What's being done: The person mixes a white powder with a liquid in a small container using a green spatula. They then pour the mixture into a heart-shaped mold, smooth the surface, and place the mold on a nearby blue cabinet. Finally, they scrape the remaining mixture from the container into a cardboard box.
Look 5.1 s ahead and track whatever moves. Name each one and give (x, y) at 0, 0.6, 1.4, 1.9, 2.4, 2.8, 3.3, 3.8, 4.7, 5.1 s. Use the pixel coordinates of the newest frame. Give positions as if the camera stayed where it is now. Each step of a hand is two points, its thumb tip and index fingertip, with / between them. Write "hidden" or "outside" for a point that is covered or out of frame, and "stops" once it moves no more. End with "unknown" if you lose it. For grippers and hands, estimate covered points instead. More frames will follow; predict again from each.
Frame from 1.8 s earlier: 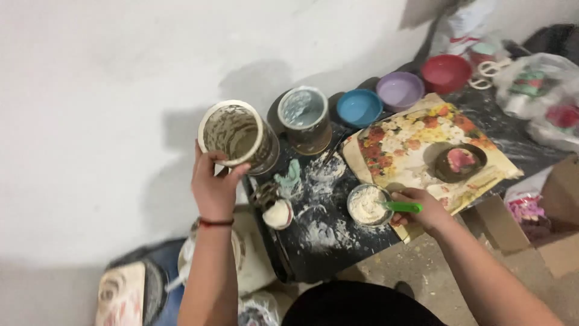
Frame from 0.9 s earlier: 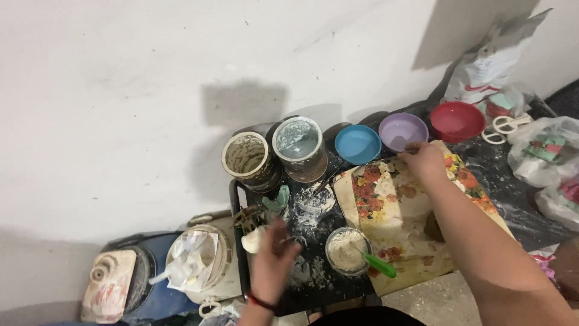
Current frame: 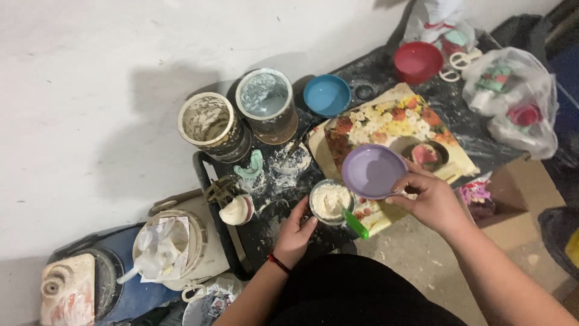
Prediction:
purple plastic bowl: (374, 171) (370, 188) (368, 184) (367, 182) (380, 108) (372, 77) stops
green spatula: (353, 221) (353, 221) (353, 221) (353, 221) (353, 221) (353, 221) (353, 221) (359, 199) (354, 202) (356, 193)
left hand: (315, 215)/(307, 195) (316, 235)/(306, 209) (316, 238)/(306, 212) (316, 236)/(304, 211) (306, 237)/(296, 215) (291, 245)/(280, 227) (311, 234)/(292, 208) (340, 232)/(312, 180) (340, 226)/(318, 182) (340, 224)/(321, 186)
right hand: (389, 200)/(393, 185) (384, 213)/(389, 206) (387, 211)/(388, 203) (387, 209)/(388, 202) (386, 131)/(398, 133) (368, 96)/(378, 94) (375, 185)/(365, 164) (353, 207)/(350, 195) (344, 214)/(340, 207) (348, 206)/(343, 192)

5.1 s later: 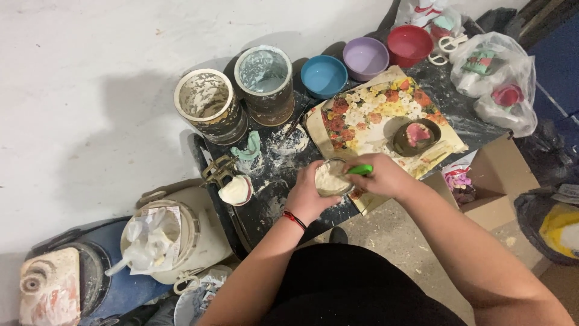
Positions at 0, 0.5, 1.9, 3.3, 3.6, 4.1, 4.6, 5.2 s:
green spatula: (355, 170) (357, 168) (342, 173) (348, 186) (359, 171) stops
left hand: (342, 199)/(322, 163) (339, 196)/(322, 163) (341, 200)/(324, 164) (343, 199)/(322, 160) (341, 200)/(320, 160) (338, 199)/(320, 160) (340, 199)/(319, 159) (337, 200)/(308, 153)
right hand: (349, 181)/(343, 168) (348, 176)/(343, 171) (332, 177)/(327, 172) (339, 195)/(336, 186) (352, 182)/(347, 174) (350, 179)/(347, 172) (350, 180)/(348, 169) (348, 164)/(349, 161)

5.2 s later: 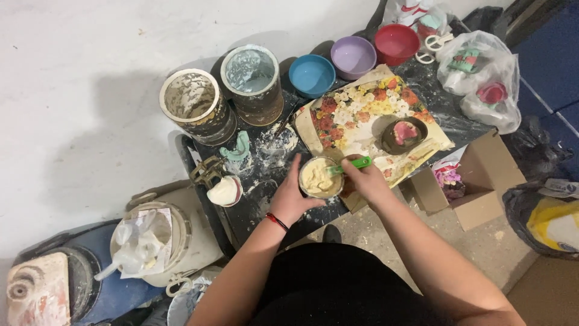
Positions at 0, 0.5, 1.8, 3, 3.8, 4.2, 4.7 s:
small mixing container: (320, 178) (315, 186) (294, 187) (372, 175) (362, 152) (353, 153) (359, 155)
green spatula: (346, 167) (320, 179) (298, 184) hidden hidden hidden hidden
left hand: (327, 200)/(298, 154) (285, 175)/(307, 159) (267, 174)/(284, 160) (349, 166)/(354, 155) (342, 135)/(354, 132) (332, 141)/(339, 137) (336, 140)/(347, 135)
right hand: (338, 164)/(338, 161) (334, 178)/(335, 179) (313, 188)/(317, 192) (429, 174)/(432, 182) (387, 134)/(389, 143) (397, 140)/(403, 150) (385, 146)/(388, 155)

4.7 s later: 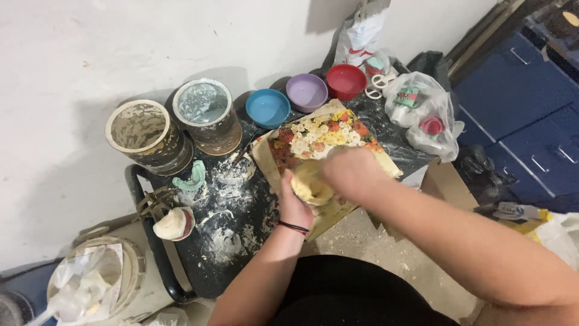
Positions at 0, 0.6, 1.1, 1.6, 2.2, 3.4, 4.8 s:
small mixing container: (312, 183) (329, 173) (345, 173) (348, 172) (350, 181) (340, 172) (331, 172)
green spatula: hidden hidden (368, 165) (365, 167) (353, 176) (350, 158) (344, 175)
left hand: (288, 168)/(302, 164) (306, 161)/(315, 157) (316, 163)/(332, 157) (321, 161)/(337, 152) (315, 162)/(335, 153) (317, 167)/(320, 154) (310, 165)/(317, 157)
right hand: (335, 174)/(338, 183) (348, 167)/(356, 172) (386, 166)/(375, 160) (379, 162)/(384, 175) (373, 169)/(366, 167) (363, 163)/(365, 161) (368, 172)/(372, 180)

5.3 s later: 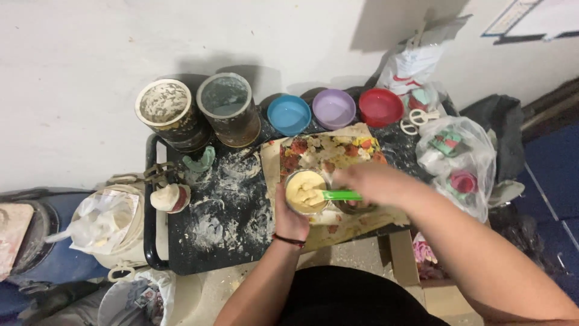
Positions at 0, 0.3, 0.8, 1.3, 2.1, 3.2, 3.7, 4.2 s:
purple plastic bowl: (334, 109) (334, 109) (340, 113) (349, 152) (347, 167) (346, 166) (346, 166) (346, 122)
small mixing container: (306, 192) (291, 200) (294, 198) (316, 196) (314, 197) (315, 196) (315, 196) (307, 200)
green spatula: (333, 195) (319, 202) (326, 200) (350, 205) (349, 208) (350, 206) (350, 206) (339, 208)
left hand: (281, 184)/(297, 175) (261, 191)/(283, 182) (266, 187)/(283, 178) (292, 182)/(305, 173) (290, 183)/(303, 171) (291, 182)/(303, 170) (292, 182)/(304, 171) (280, 188)/(294, 176)
right hand: (329, 168)/(349, 198) (344, 139)/(345, 124) (346, 141)/(353, 132) (364, 186)/(370, 171) (367, 195)/(372, 184) (369, 192)/(373, 183) (368, 193)/(372, 185) (355, 143)/(364, 139)

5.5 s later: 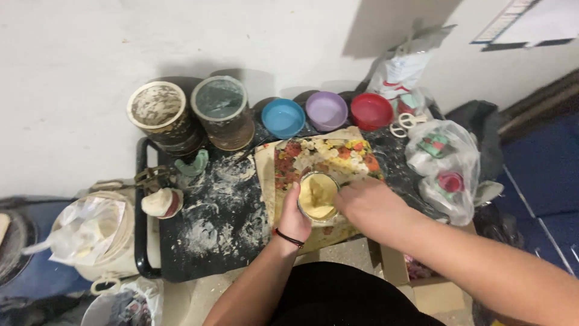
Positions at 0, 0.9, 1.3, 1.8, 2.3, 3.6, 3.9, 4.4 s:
small mixing container: (318, 196) (335, 200) (333, 196) (335, 203) (329, 198) (334, 199) stops
green spatula: (329, 199) (343, 211) (341, 210) (351, 198) (341, 209) (346, 212) (366, 208) (394, 209)
left hand: (297, 183)/(311, 174) (316, 181)/(330, 181) (311, 179)/(328, 178) (311, 184)/(332, 182) (307, 179)/(327, 177) (313, 180)/(331, 177) (306, 179)/(330, 178) (310, 175)/(334, 176)
right hand: (346, 200)/(350, 208) (368, 210)/(368, 224) (365, 208)/(363, 220) (360, 193)/(370, 199) (364, 209)/(368, 220) (367, 213)/(371, 222) (378, 211)/(383, 204) (417, 219)/(407, 208)

